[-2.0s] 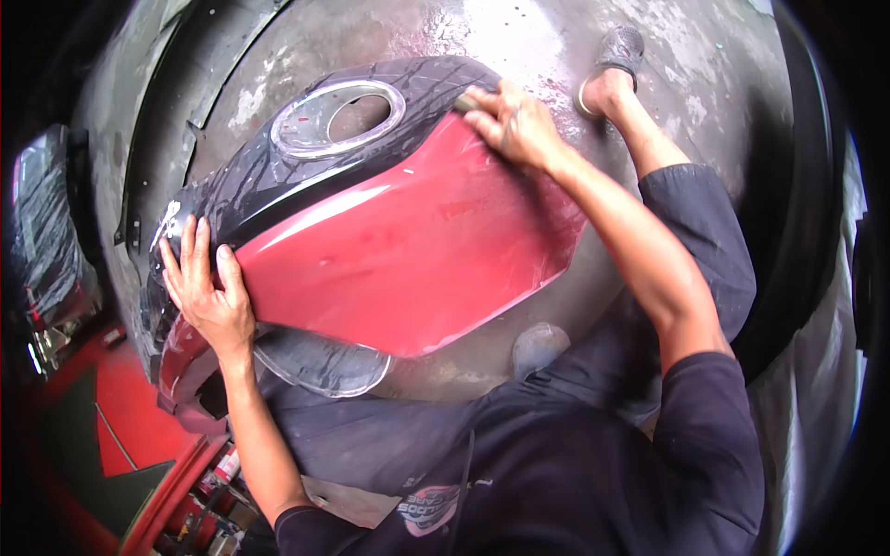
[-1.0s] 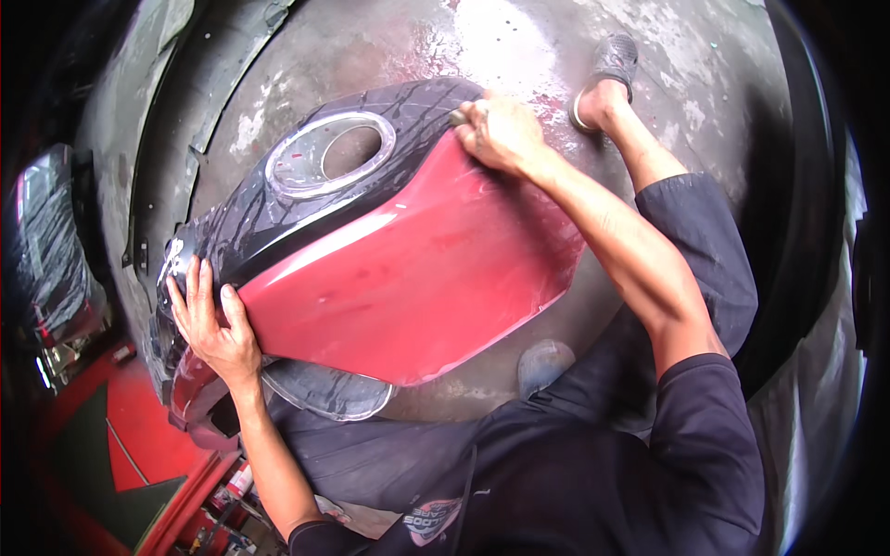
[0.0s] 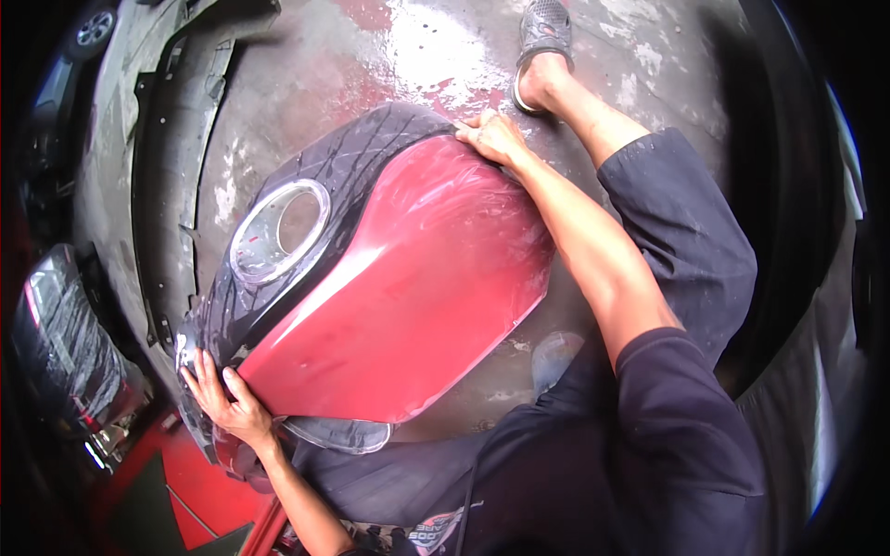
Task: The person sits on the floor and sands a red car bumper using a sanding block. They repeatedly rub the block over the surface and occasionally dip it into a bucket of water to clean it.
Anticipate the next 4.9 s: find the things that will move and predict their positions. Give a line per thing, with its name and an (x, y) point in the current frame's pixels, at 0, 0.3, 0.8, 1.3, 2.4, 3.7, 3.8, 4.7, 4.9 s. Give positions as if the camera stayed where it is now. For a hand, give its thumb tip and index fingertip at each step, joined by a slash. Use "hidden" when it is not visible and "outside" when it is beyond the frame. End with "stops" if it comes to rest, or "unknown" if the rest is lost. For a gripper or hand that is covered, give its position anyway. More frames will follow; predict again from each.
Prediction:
sanding block: (466, 128) (451, 132) (472, 134) (451, 147) (440, 136) (411, 134) (401, 153) (392, 182) (388, 167)
right hand: (455, 131)/(460, 121) (446, 143)/(448, 137) (460, 134)/(461, 127) (453, 159)/(450, 158) (437, 142)/(437, 132) (406, 145)/(407, 124) (396, 169)/(392, 146) (395, 196)/(384, 165) (388, 186)/(387, 156)

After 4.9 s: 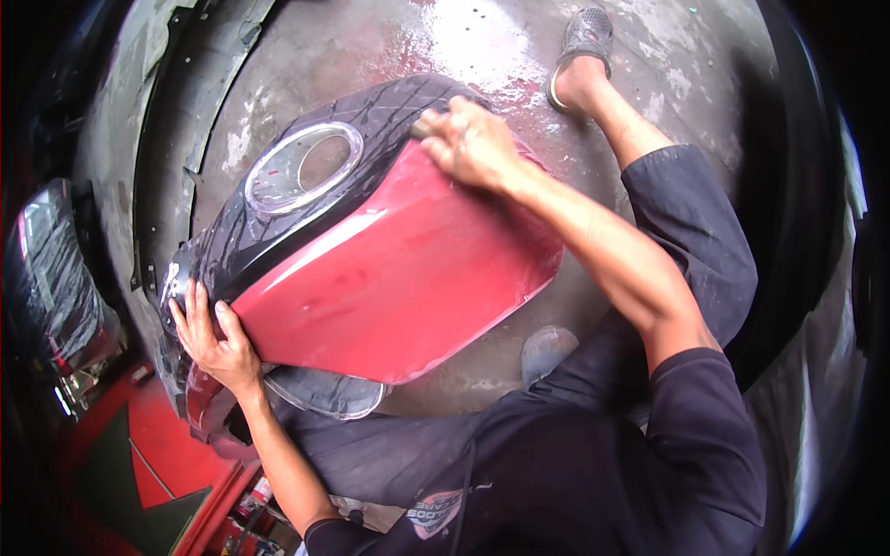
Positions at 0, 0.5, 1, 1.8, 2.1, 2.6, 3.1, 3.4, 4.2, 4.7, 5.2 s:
sanding block: (428, 126) (434, 125) (461, 110) (414, 138) (451, 112) (434, 127) (492, 109) (465, 109) (502, 116) (502, 115) (473, 148)
right hand: (425, 144)/(429, 116) (433, 136)/(431, 107) (459, 119)/(460, 105) (414, 153)/(413, 126) (450, 122)/(455, 113) (439, 148)/(442, 125) (486, 113)/(486, 104) (461, 117)/(468, 105) (494, 110)/(498, 110) (491, 125)/(490, 114) (470, 165)/(463, 136)

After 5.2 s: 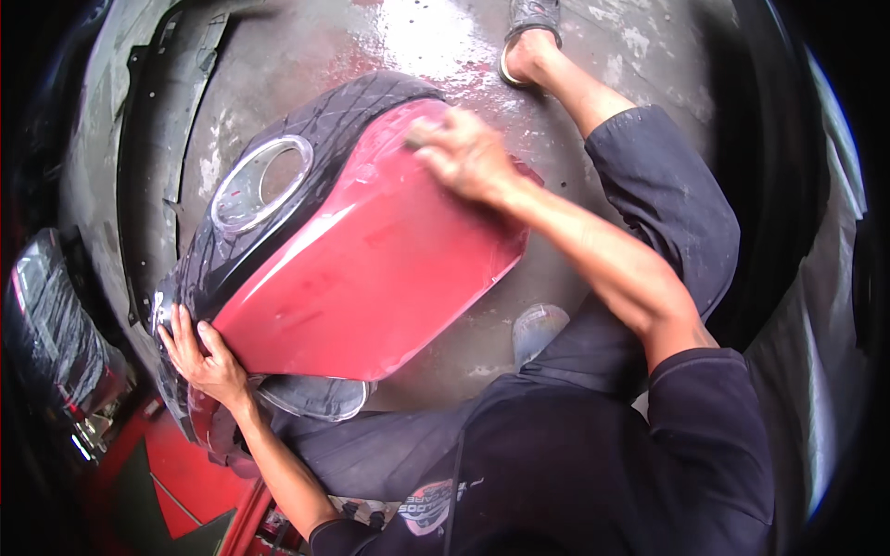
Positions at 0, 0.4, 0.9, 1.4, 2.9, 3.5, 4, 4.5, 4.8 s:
sanding block: (421, 138) (423, 140) (334, 219) (360, 186) (459, 92) (561, 27) (571, 26) (523, 38) (509, 32)
left hand: (200, 325)/(182, 305) (200, 325)/(181, 305) (199, 330)/(182, 309) (201, 330)/(183, 308) (306, 289)/(261, 255) (512, 149)/(480, 123) (355, 409)/(368, 405) (364, 305)/(368, 306) (345, 339)/(350, 350)
right hand: (421, 156)/(410, 128) (423, 156)/(409, 131) (353, 229)/(324, 211) (370, 199)/(342, 187) (460, 106)/(452, 79) (572, 34)/outside (569, 40)/(547, 3) (521, 43)/(499, 3) (513, 56)/(490, 5)

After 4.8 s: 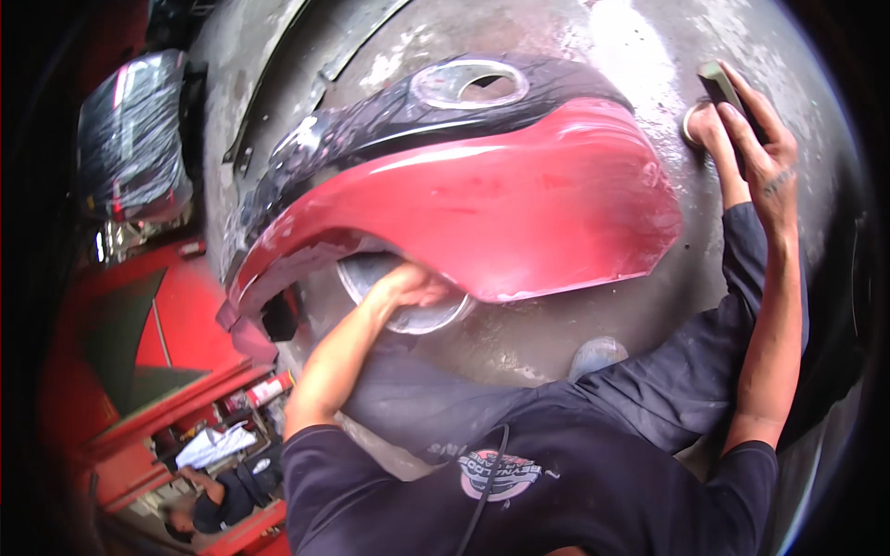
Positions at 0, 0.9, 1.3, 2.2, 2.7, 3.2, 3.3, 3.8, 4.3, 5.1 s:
sanding block: (725, 95) (727, 119) (753, 117) (769, 121) (772, 114) (776, 117) (777, 119) (750, 99) (745, 121) (668, 171)
left hand: (447, 264)/(445, 276) (613, 179)/(594, 125) (616, 170)/(599, 122) (611, 146)/(590, 108) (657, 177)/(643, 148) (669, 237)/(673, 210) (660, 200)/(656, 178) (669, 258)/(672, 234) (646, 298)/(659, 277) (458, 250)/(455, 248)
right hand: (721, 112)/(720, 69) (721, 133)/(722, 90) (746, 124)/(750, 84) (761, 144)/(768, 101) (774, 126)/(780, 86) (769, 140)/(780, 117) (773, 130)/(786, 112) (749, 122)/(749, 97) (739, 129)/(736, 92) (673, 146)/(655, 121)

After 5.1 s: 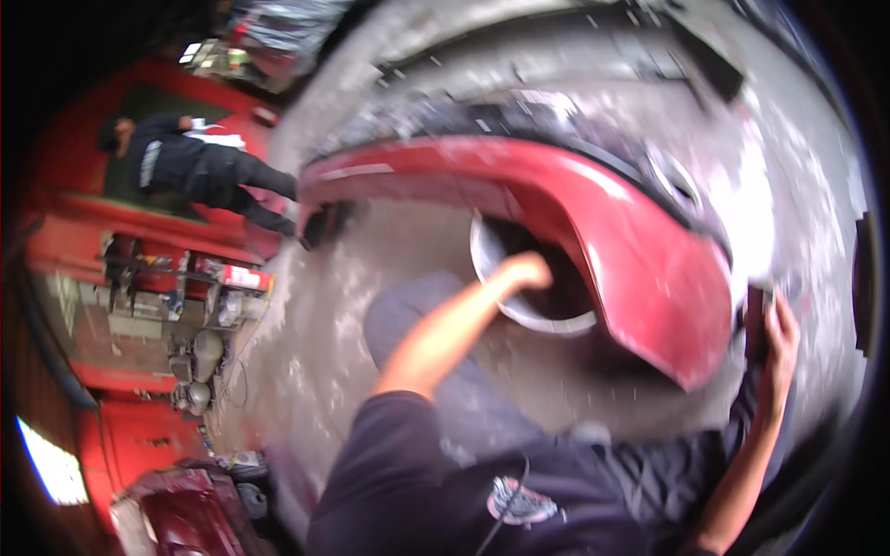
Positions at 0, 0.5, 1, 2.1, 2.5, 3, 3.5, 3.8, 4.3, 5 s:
sanding block: (758, 320) (737, 293) (732, 332) (657, 301) (668, 314) (664, 322) (667, 301) (659, 287) (726, 313) (651, 229)
left hand: (555, 280)/(551, 277) (581, 304)/(567, 308) (651, 247)/(655, 203) (567, 266)/(568, 262) (575, 258)/(584, 260) (573, 256)/(589, 262) (570, 250)/(586, 256) (562, 254)/(581, 254) (564, 254)/(586, 254) (552, 247)/(573, 247)
right hand: (773, 305)/(767, 285) (741, 281)/(739, 263) (736, 318)/(736, 301) (644, 318)/(659, 289) (653, 324)/(665, 300) (648, 326)/(661, 303) (652, 304)/(661, 286) (647, 296)/(652, 277) (703, 308)/(708, 293) (660, 250)/(670, 229)

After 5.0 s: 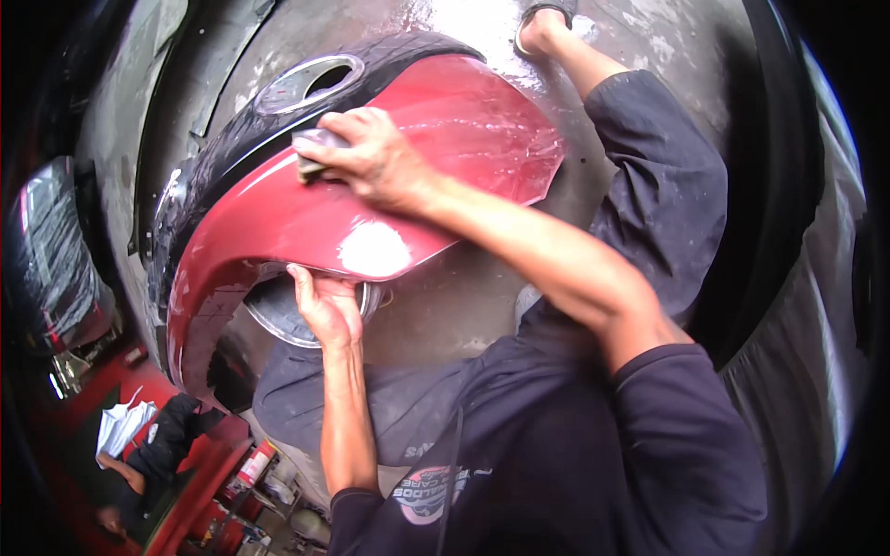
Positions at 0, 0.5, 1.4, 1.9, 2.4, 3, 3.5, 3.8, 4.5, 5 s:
sanding block: (321, 154) (456, 103) (483, 102) (523, 93) (414, 159) (466, 140) (431, 157) (371, 177) (288, 228) (320, 181)
left hand: (286, 267)/(306, 238) (299, 267)/(312, 242) (307, 224)/(334, 211) (311, 202)/(334, 191) (312, 228)/(338, 216) (289, 243)/(311, 212) (288, 249)/(307, 219) (285, 254)/(307, 222) (280, 257)/(300, 222) (279, 261)/(299, 226)
right hand: (353, 152)/(334, 131) (457, 121)/(443, 106) (489, 102)/(479, 73) (512, 102)/(510, 73) (439, 159)/(411, 136) (458, 161)/(437, 135) (429, 181)/(404, 155) (395, 190)/(356, 171) (325, 227)/(297, 211) (354, 165)/(327, 152)

